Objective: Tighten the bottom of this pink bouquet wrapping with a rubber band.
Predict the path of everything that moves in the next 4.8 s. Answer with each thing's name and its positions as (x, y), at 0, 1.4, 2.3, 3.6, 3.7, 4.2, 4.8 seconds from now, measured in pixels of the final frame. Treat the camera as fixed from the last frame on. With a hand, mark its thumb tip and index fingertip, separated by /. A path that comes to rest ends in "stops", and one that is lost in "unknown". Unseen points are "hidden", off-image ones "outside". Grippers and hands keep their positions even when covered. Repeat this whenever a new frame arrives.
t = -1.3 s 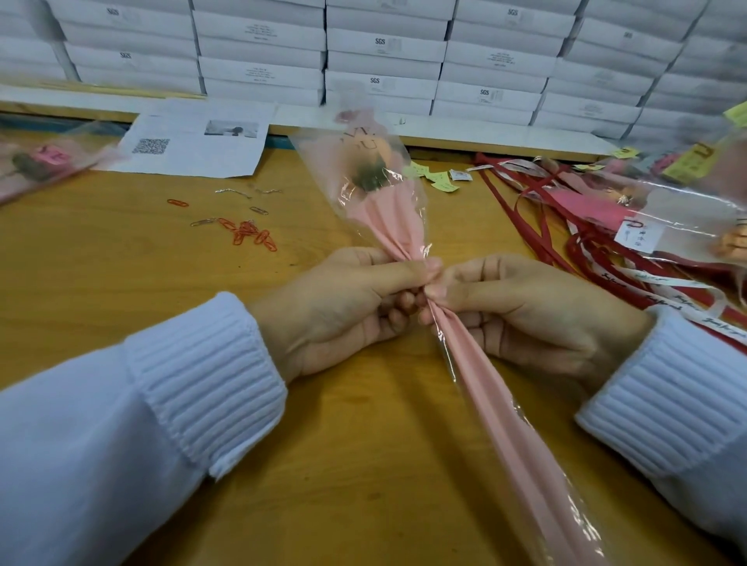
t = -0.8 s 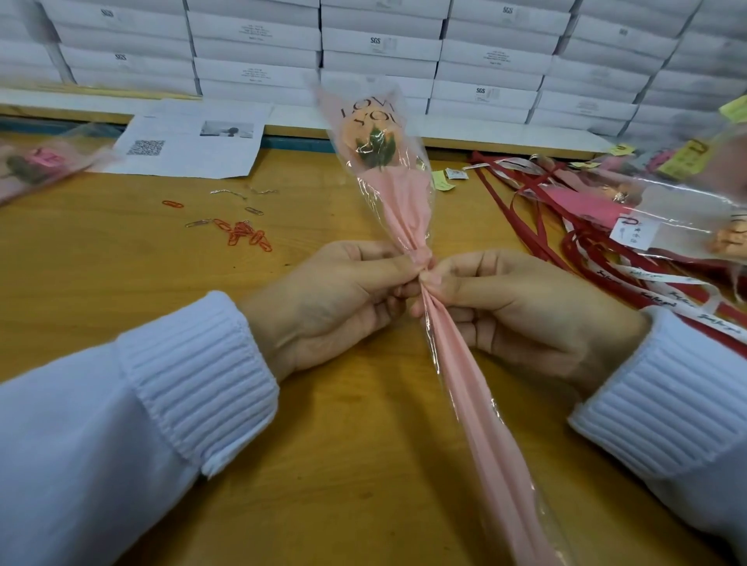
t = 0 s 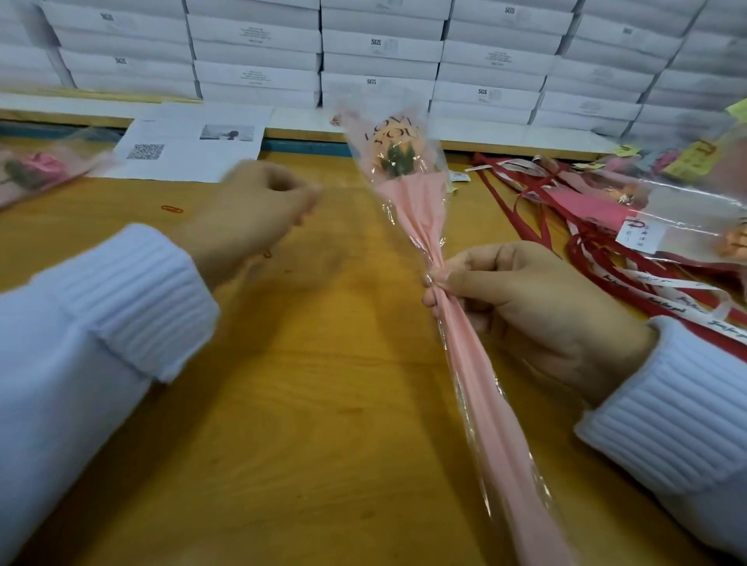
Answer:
thin metallic twist tie: hidden (236, 192) (458, 262) (416, 291) (415, 291) (432, 271) (443, 275)
left hand: (318, 186)/(318, 202) (208, 197)/(206, 197) (433, 263)/(446, 260) (430, 271)/(434, 284) (430, 269)/(433, 286) (423, 264)/(435, 277) (433, 276)/(444, 275)
right hand: (427, 283)/(420, 295) (420, 294)/(417, 308) (425, 288)/(413, 294) (425, 281)/(407, 287) (428, 271)/(407, 287) (429, 275)/(407, 285) (431, 278)/(433, 291)

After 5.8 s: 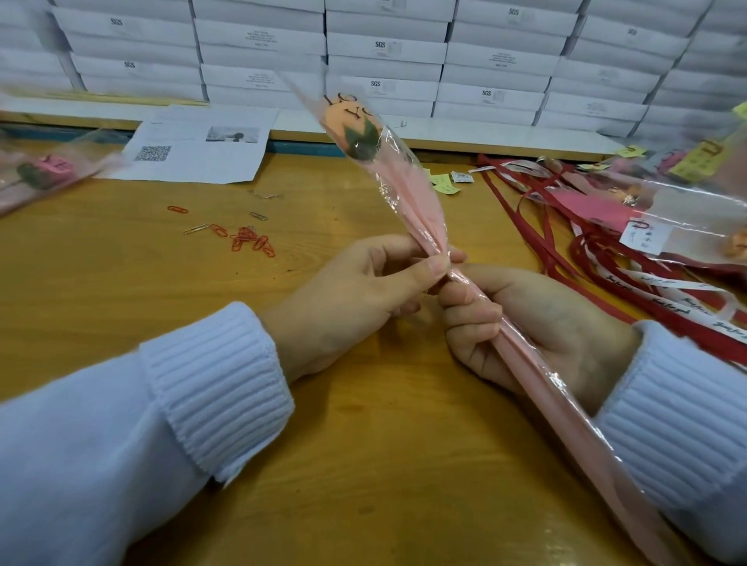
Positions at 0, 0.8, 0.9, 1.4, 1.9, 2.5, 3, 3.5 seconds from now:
left hand: (448, 263)/(473, 261) (443, 282)/(443, 245) (443, 284)/(440, 242) (442, 277)/(442, 306) (437, 283)/(438, 290) (439, 271)/(450, 278) unknown
right hand: (438, 268)/(441, 276) (428, 269)/(416, 254) (434, 254)/(419, 258) (430, 259)/(425, 266) (425, 255)/(409, 262) (433, 247)/(414, 255) unknown

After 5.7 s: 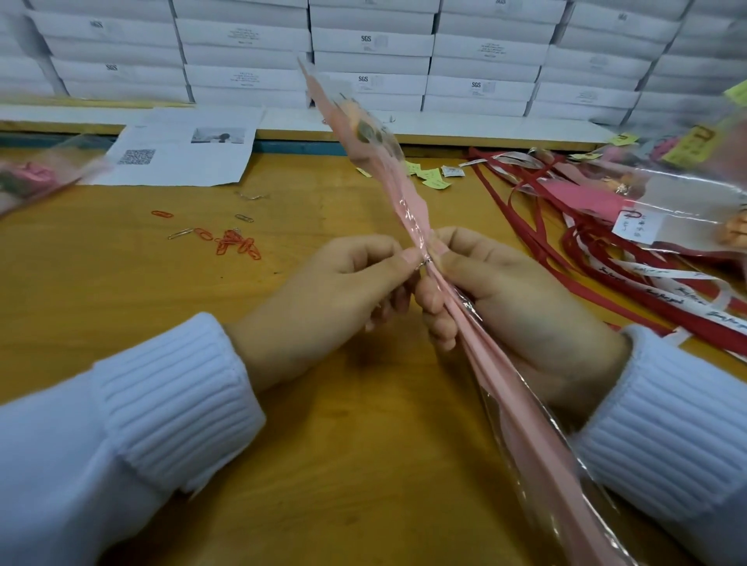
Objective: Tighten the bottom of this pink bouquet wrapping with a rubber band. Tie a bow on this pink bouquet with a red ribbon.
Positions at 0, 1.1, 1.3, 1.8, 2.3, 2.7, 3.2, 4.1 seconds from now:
pink wrapped flower bouquet: (444, 286) (432, 297) (431, 297) (431, 304) (429, 304) (427, 304) (411, 301) (415, 300)
thin metallic twist tie: (425, 261) (416, 272) (416, 274) (421, 279) (427, 272) (423, 269) (401, 264) (404, 266)
red satin ribbon: hidden hidden hidden hidden hidden hidden (530, 241) (557, 313)
left hand: (423, 245)/(416, 292) (414, 279)/(416, 300) (415, 276)/(413, 302) (423, 311)/(452, 322) (445, 299)/(449, 328) (435, 299)/(452, 305) (417, 289)/(428, 293) (420, 286)/(424, 293)
right hand: (416, 240)/(402, 246) (408, 269)/(407, 281) (409, 270)/(409, 286) (411, 281)/(400, 292) (416, 276)/(413, 284) (417, 277)/(408, 286) (508, 269)/(540, 287) (589, 252)/(597, 209)

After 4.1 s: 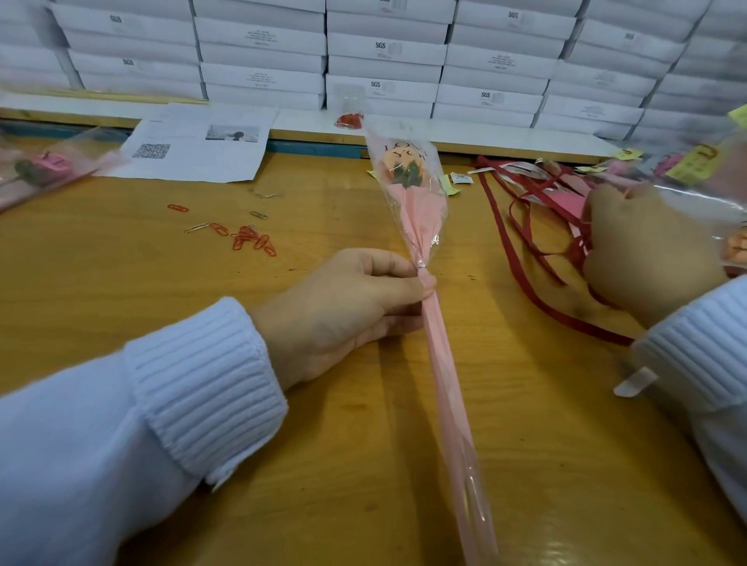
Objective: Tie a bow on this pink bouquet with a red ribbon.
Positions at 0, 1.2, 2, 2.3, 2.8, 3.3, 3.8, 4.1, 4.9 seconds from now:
pink wrapped flower bouquet: (430, 301) (444, 305) (417, 305) (417, 305) (381, 304) (401, 309) (408, 316) (397, 317) (411, 308)
thin metallic twist tie: (421, 267) (434, 273) (402, 276) (402, 276) (374, 269) (390, 274) (392, 285) (388, 292) (397, 280)
red satin ribbon: (563, 320) (452, 334) (433, 294) (428, 303) (405, 295) (388, 307) (413, 292) (411, 297) (421, 275)
left hand: (436, 287)/(438, 294) (452, 304)/(461, 308) (412, 293)/(408, 295) (398, 283)/(402, 298) (351, 260)/(335, 276) (385, 291)/(390, 291) (367, 260)/(353, 281) (371, 255)/(361, 272) (378, 252)/(375, 276)
right hand: (596, 261)/(605, 221) (434, 303)/(418, 289) (442, 282)/(442, 295) (432, 290)/(440, 304) (441, 277)/(453, 294) (388, 304)/(410, 327) (405, 327)/(409, 352) (425, 301)/(430, 289) (477, 268)/(470, 279)

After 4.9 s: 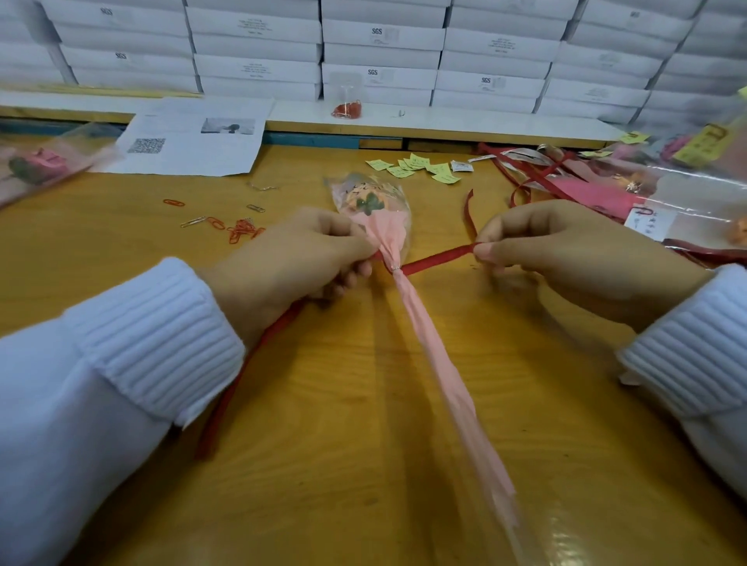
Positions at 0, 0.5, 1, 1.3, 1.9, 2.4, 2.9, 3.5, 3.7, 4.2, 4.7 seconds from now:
pink wrapped flower bouquet: (411, 299) (445, 282) (435, 298) (435, 298) (435, 298) (446, 296) (433, 297) (398, 320) (415, 322) stops
thin metallic twist tie: (396, 271) (422, 256) (422, 279) (422, 279) (422, 279) (431, 275) (417, 274) (392, 305) (395, 306) (395, 306) hidden
red satin ribbon: (420, 265) (449, 265) (446, 287) (443, 285) (440, 281) (440, 269) (429, 266) (407, 288) (409, 286) (412, 283) (412, 301)
left hand: (376, 242)/(373, 267) (378, 215)/(385, 218) (372, 216)/(379, 233) (378, 221)/(375, 239) (383, 218)/(384, 229) (384, 214)/(393, 226) (394, 225)/(392, 241) (373, 260)/(387, 256) (364, 294)/(386, 272) (396, 252)/(407, 264) (425, 271)/(435, 276)
right hand: (478, 256)/(471, 267) (469, 262)/(455, 268) (488, 267)/(479, 265) (460, 281)/(454, 276) (445, 288)/(434, 280) (452, 243)/(447, 243) (445, 271)/(423, 241) (438, 280)/(428, 257) (446, 275)/(429, 250) (437, 275)/(427, 228) (426, 252)/(432, 205)

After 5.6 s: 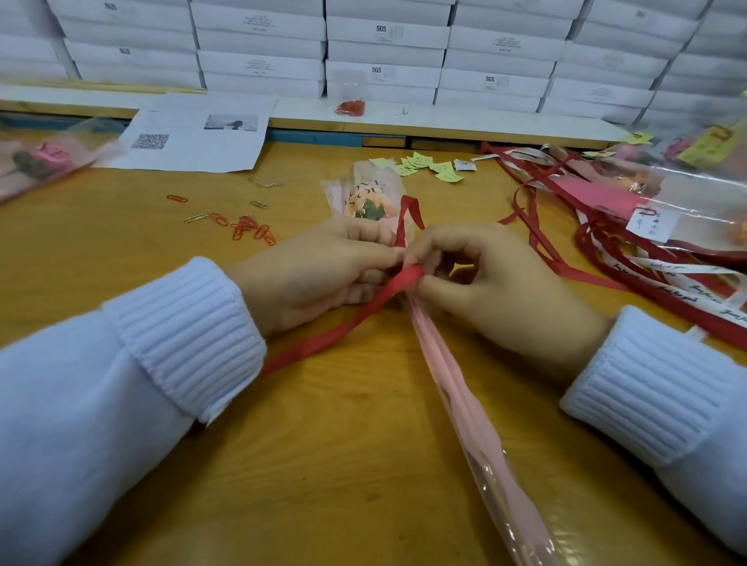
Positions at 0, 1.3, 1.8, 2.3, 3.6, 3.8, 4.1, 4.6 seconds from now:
pink wrapped flower bouquet: (419, 317) (419, 317) (404, 244) (420, 308) stops
red satin ribbon: (409, 275) (392, 249) (384, 277) (427, 277) (411, 265) (414, 266) (412, 267) (419, 257)
left hand: (408, 259)/(416, 267) (422, 280)/(417, 281) (405, 296)/(427, 277) (403, 278)/(423, 269) (404, 267)/(422, 256) (410, 267)/(416, 251) (416, 259)/(422, 266) (420, 262)/(425, 281)
right hand: (403, 281)/(393, 273) (409, 259)/(400, 274) (404, 325)/(360, 325) (455, 243)/(421, 234) (425, 264)/(413, 245) (417, 273)/(418, 282) (431, 233)/(429, 243) (456, 207)/(449, 214)

